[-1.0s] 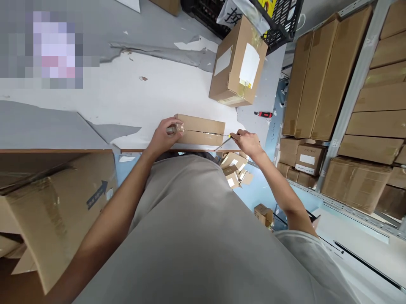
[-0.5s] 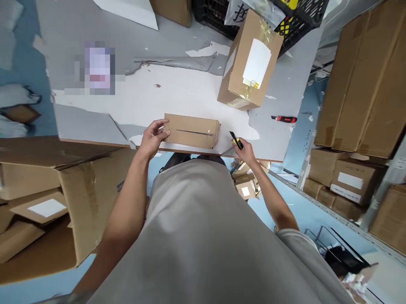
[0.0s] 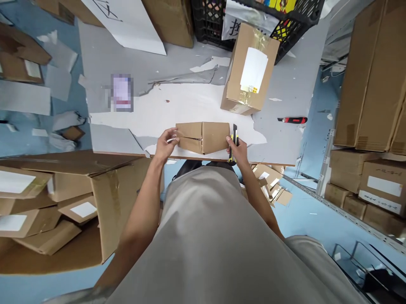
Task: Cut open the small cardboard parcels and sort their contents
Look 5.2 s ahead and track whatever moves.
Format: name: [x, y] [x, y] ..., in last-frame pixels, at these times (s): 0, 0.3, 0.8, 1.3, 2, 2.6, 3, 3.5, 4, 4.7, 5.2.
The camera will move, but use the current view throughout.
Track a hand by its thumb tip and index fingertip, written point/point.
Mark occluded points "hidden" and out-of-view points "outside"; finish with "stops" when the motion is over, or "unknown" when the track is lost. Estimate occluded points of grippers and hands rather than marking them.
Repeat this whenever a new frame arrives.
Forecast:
small cardboard parcel: [202, 138] [220, 135] [211, 135] [213, 134] [214, 136] [215, 137] [214, 136] [214, 133] [214, 133] [200, 136] [212, 135]
black and yellow utility knife: [235, 140] [243, 137] [231, 140] [201, 148] [198, 142] [198, 146] [230, 152] [237, 146] [234, 137] [236, 143] [240, 141]
left hand: [180, 139]/[177, 128] [203, 135]/[202, 124] [202, 128]/[202, 120] [201, 129]/[204, 120] [201, 129]/[204, 121] [200, 129]/[203, 122] [200, 129]/[198, 121] [214, 135]/[198, 113] [214, 134]/[199, 116] [188, 136]/[177, 121] [190, 133]/[191, 127]
right hand: [226, 134]/[229, 143] [235, 134]/[238, 141] [218, 144]/[224, 131] [196, 148]/[202, 135] [196, 152]/[203, 138] [200, 162]/[202, 152] [226, 153]/[228, 146] [235, 146]/[234, 139] [235, 143]/[233, 142] [234, 138]/[231, 139] [237, 140]/[235, 143]

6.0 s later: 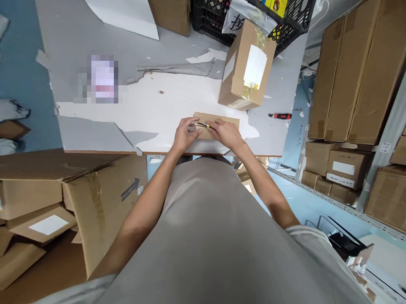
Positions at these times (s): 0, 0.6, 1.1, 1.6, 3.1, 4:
small cardboard parcel: [216, 126] [215, 126] [215, 127] [214, 128] [216, 135] [217, 136]
black and yellow utility knife: [209, 127] [210, 127] [251, 134] [261, 135] [238, 136] [203, 143]
left hand: [201, 131]/[199, 119] [202, 131]/[199, 119] [199, 130]/[197, 118] [200, 130]/[193, 119] [205, 127]/[204, 123] [205, 129]/[205, 125]
right hand: [210, 129]/[205, 123] [210, 129]/[205, 125] [240, 131]/[234, 132] [255, 135]/[247, 134] [234, 136]/[234, 128] [204, 151]/[207, 140]

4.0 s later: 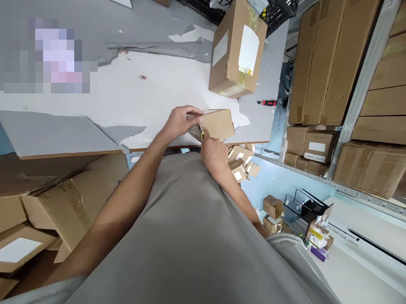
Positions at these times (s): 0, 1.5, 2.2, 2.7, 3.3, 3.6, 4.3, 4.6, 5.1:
black and yellow utility knife: [202, 133] [220, 145] [238, 140] [252, 129] [252, 126] [250, 125] [260, 126] [252, 121] [271, 124]
left hand: [204, 119]/[202, 114] [204, 117]/[199, 117] [205, 114]/[196, 113] [211, 112]/[202, 109] [210, 112]/[203, 112] [211, 113]/[203, 113] [206, 109]/[196, 108] [194, 116]/[186, 118] [183, 123]/[189, 130]
right hand: [205, 141]/[205, 130] [210, 148]/[209, 139] [221, 141]/[214, 130] [236, 133]/[233, 124] [234, 131]/[231, 120] [234, 130]/[232, 121] [248, 129]/[246, 122] [244, 127]/[248, 121] [223, 119]/[226, 106]

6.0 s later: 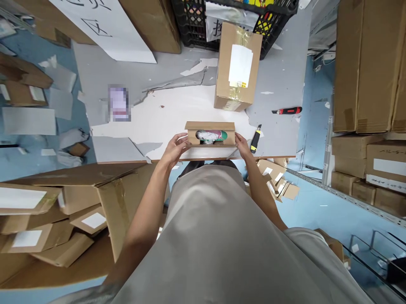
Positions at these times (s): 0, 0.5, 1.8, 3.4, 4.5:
small cardboard parcel: [211, 135] [208, 132] [210, 131] [209, 135] [204, 157]
green and pink product box: [212, 135] [211, 132] [211, 131] [209, 136] [212, 115]
left hand: [190, 144]/[187, 136] [195, 136]/[192, 142] [201, 138]/[203, 136] [204, 146]/[207, 122] [202, 147]/[207, 123]
right hand: [233, 133]/[230, 133] [228, 131]/[230, 117] [220, 139]/[220, 141] [212, 138]/[213, 137] [218, 137]/[226, 124]

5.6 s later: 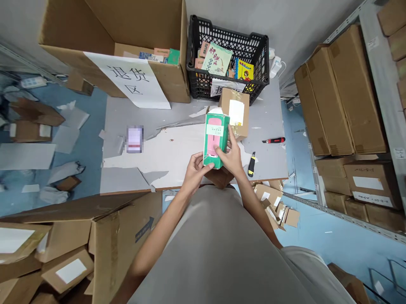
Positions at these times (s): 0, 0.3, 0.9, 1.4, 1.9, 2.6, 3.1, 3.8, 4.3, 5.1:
green and pink product box: [216, 141] [214, 142] [216, 143] [212, 146] [217, 149] [218, 152] [223, 154] [220, 141] [221, 142] [219, 139]
left hand: [213, 165]/[205, 155] [209, 166]/[207, 158] [209, 165]/[204, 160] [216, 171]/[201, 159] [209, 170]/[203, 161] [207, 164]/[201, 163] [212, 170]/[208, 165] [205, 152]/[199, 148] [205, 153]/[199, 150] [211, 161]/[208, 158]
right hand: [211, 145]/[224, 123] [213, 144]/[225, 125] [215, 141]/[226, 126] [215, 137]/[224, 118] [228, 134]/[225, 123] [226, 137]/[226, 132] [226, 136]/[225, 132] [237, 137]/[239, 128] [235, 131]/[241, 130] [230, 128]/[232, 121]

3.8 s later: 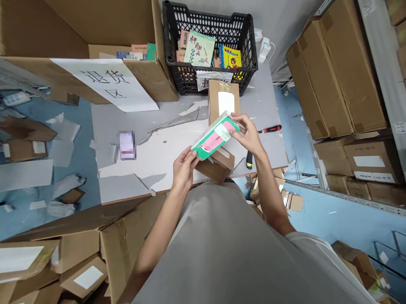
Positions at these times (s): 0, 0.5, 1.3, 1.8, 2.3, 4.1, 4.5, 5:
small cardboard parcel: [217, 165] [217, 165] [217, 165] [217, 165] [217, 165] [201, 156] [204, 153] [211, 160]
green and pink product box: [214, 137] [215, 137] [214, 134] [213, 138] [207, 155] [121, 49] stops
left hand: [197, 151]/[191, 147] [197, 152]/[192, 149] [205, 159]/[201, 156] [199, 152]/[198, 152] [191, 134]/[194, 133] [195, 147]/[195, 146] [184, 150]/[186, 150] [189, 166]/[190, 165]
right hand: [227, 132]/[229, 122] [224, 126]/[231, 123] [219, 123]/[221, 116] [218, 135]/[220, 126] [211, 182]/[207, 187] [225, 180]/[229, 178] [223, 169]/[223, 161] [224, 160]/[221, 158]

